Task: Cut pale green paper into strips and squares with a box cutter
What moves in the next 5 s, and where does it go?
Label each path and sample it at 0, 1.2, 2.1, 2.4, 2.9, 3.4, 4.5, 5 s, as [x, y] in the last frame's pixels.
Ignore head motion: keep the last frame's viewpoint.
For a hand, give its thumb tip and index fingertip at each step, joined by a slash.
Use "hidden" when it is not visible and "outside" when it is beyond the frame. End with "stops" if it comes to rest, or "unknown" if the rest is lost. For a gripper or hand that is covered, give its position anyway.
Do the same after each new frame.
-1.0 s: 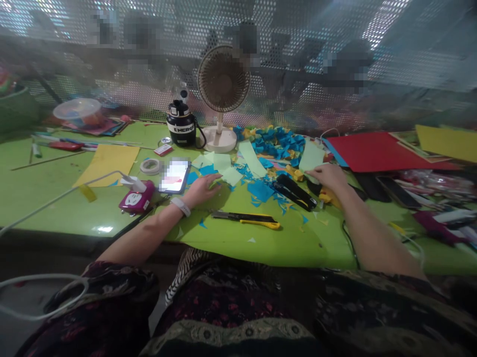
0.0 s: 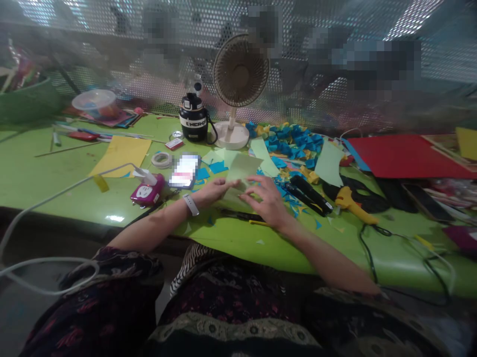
pale green paper sheet: [241, 172] [248, 173] [246, 178] [245, 179] [246, 179] [244, 179] [240, 190] [239, 189]
right hand: [241, 195]/[243, 197] [248, 187]/[257, 192] [249, 184]/[257, 193] [252, 183]/[256, 192] [245, 189]/[258, 198] [247, 186]/[257, 198] [245, 195]/[251, 201] [247, 197]/[249, 201]

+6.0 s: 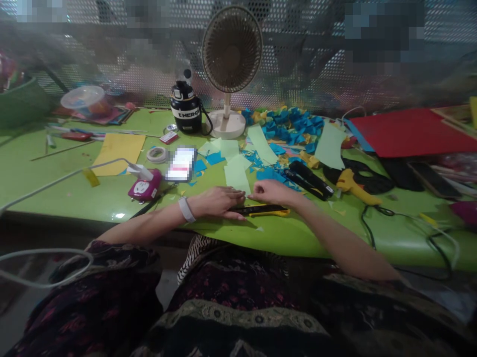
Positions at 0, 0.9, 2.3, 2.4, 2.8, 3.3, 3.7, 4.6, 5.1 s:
yellow and black box cutter: [259, 210] [259, 210] [271, 192] [271, 198] [269, 198] [269, 201] [269, 202] [270, 205] [259, 210]
left hand: [243, 221]/[246, 205] [224, 222]/[234, 204] [235, 193]/[234, 176] [235, 193]/[238, 172] [234, 211]/[245, 188] [236, 215]/[246, 189] [237, 215]/[246, 189] [230, 191]/[244, 187] [231, 191]/[243, 187]
right hand: [247, 197]/[257, 198] [236, 204]/[253, 199] [268, 194]/[271, 192] [269, 199]/[271, 196] [266, 200]/[264, 196] [270, 205]/[265, 201] [268, 206]/[265, 201] [267, 207]/[263, 204] [260, 214]/[255, 209]

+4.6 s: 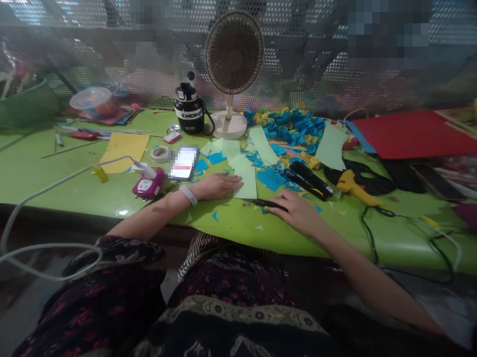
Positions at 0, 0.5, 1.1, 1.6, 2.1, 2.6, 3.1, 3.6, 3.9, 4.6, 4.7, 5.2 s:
yellow and black box cutter: [270, 204] [259, 209] [263, 210] stops
pale green paper sheet: [245, 181] [246, 182] [245, 183] [246, 188] [247, 192] [248, 188] [248, 188] [248, 188] [248, 188] [244, 184] [241, 181] [232, 172]
small pale green paper piece: hidden hidden [242, 165] [242, 165] [244, 176] [239, 158] [243, 153] [240, 157] stops
left hand: [232, 190]/[245, 187] [232, 190]/[244, 186] [234, 189]/[245, 174] unknown
right hand: [268, 206]/[264, 203] [261, 213]/[256, 208] [248, 195]/[251, 190] [248, 194]/[249, 181] [248, 189]/[256, 184] [242, 161]/[249, 155] [250, 154]/[245, 149] [246, 150]/[239, 148] [251, 161]/[251, 157] [247, 171]/[255, 171] [246, 168]/[253, 168] [245, 178]/[235, 178]

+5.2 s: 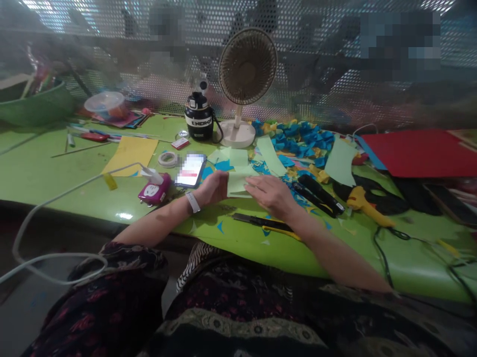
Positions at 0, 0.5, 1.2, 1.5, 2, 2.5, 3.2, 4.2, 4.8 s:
pale green paper sheet: [239, 182] [242, 182] [243, 183] [243, 183] [245, 174] [251, 192] [249, 188] stops
left hand: [234, 171]/[245, 176] [241, 177]/[243, 172] [242, 180]/[243, 168] [242, 180]/[244, 169] [243, 178]/[240, 181] [249, 194]/[241, 199] [247, 186]/[236, 193] [247, 187]/[236, 193] [244, 182]/[235, 190]
right hand: [252, 189]/[241, 189] [252, 182]/[256, 187] [244, 185]/[256, 196] [244, 185]/[257, 196] [248, 177]/[256, 188] [247, 188]/[254, 189] [248, 182]/[258, 187] stops

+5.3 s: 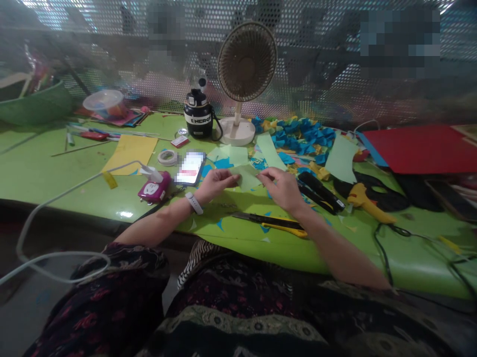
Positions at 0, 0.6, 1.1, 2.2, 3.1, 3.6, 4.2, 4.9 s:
yellow and black box cutter: [270, 222] [270, 222] [270, 222] [270, 222] [270, 222] [270, 219] [288, 199] [281, 199]
pale green paper sheet: [247, 179] [249, 180] [249, 182] [247, 182] [237, 173] [238, 179] [234, 190] [235, 192]
left hand: [240, 176]/[234, 181] [241, 188]/[249, 189] [233, 178]/[239, 175] [238, 187]/[242, 188] [236, 177]/[229, 165] [235, 184]/[229, 173] [230, 193]/[226, 185] [232, 194]/[232, 186]
right hand: [255, 174]/[257, 180] [253, 184]/[252, 191] [262, 178]/[260, 185] [249, 186]/[250, 186] [253, 205]/[257, 201] [274, 226]/[281, 222] [289, 207]/[285, 198] [279, 201]/[271, 194]

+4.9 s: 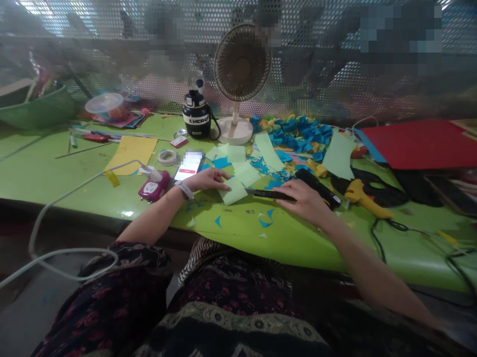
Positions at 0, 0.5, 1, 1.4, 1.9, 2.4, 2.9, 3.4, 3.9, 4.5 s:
yellow and black box cutter: [278, 195] [269, 195] [266, 197] [266, 197] [264, 198] [262, 199] [259, 201] [251, 201] [253, 209] [257, 208]
pale green paper sheet: [233, 190] [237, 191] [239, 193] [239, 193] [237, 193] [235, 193] [235, 192] [235, 191] [234, 188] [238, 177]
left hand: [230, 192]/[231, 184] [231, 194]/[241, 188] [233, 199]/[244, 190] [233, 198]/[245, 190] [230, 191]/[244, 181] [230, 190]/[245, 182] [231, 190]/[244, 182] [231, 190]/[245, 181] [232, 194]/[228, 178] [240, 188]/[235, 180]
right hand: [277, 198]/[269, 191] [270, 198]/[264, 193] [270, 200]/[263, 195] [269, 200]/[262, 195] [267, 201]/[260, 196] [263, 203]/[257, 198] [260, 204]/[254, 199] [254, 205]/[248, 200] [257, 213]/[253, 205] [244, 184]/[248, 184]

